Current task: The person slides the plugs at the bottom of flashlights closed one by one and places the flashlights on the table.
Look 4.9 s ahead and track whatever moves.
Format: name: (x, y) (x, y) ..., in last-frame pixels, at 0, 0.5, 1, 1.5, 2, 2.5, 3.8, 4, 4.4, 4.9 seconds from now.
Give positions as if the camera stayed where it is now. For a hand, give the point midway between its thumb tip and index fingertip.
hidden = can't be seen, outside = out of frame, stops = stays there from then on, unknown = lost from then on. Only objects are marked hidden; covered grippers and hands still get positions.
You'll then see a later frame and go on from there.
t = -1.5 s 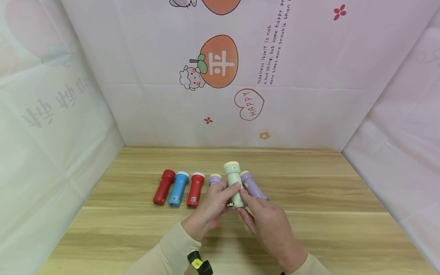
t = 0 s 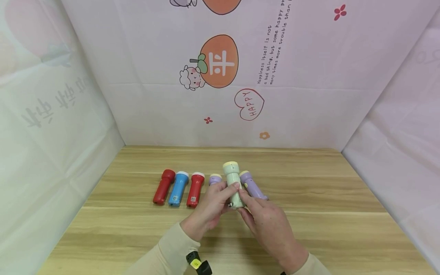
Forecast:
left hand: (245, 184) (244, 184) (243, 183) (244, 184) (244, 184) (243, 183) (240, 185) (241, 185) (240, 185) (235, 185)

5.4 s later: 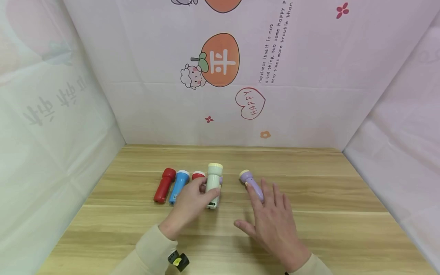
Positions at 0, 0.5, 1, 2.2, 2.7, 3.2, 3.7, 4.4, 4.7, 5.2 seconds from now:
pale green flashlight: (214, 186) (192, 181) (162, 178) (148, 185) stops
left hand: (220, 184) (199, 181) (169, 180) (154, 190) stops

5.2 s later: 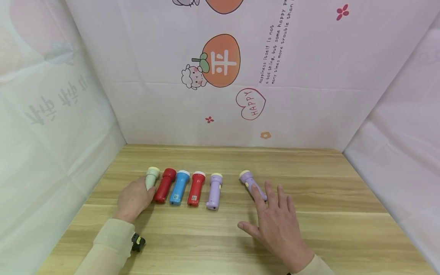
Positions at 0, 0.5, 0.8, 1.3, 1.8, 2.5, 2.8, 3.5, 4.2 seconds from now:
left hand: (155, 188) (154, 189) (155, 190) (162, 180) (206, 180) (249, 188) (253, 188) (259, 190) (259, 192)

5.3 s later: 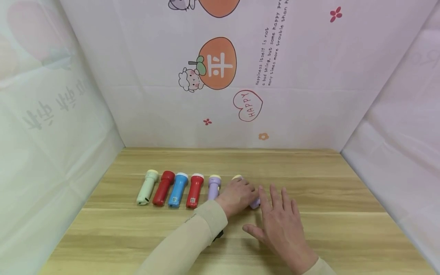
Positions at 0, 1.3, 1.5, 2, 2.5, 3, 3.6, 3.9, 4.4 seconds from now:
lavender flashlight with yellow rim: (247, 192) (244, 192) (243, 192) (237, 190) (235, 191) (234, 193) (232, 196) stops
left hand: (257, 197) (254, 194) (253, 193) (250, 193) (249, 196) (249, 197) (248, 199) stops
right hand: (257, 207) (259, 205) (260, 205) (261, 201) (261, 198) (257, 195) (254, 196) (252, 197) (251, 199)

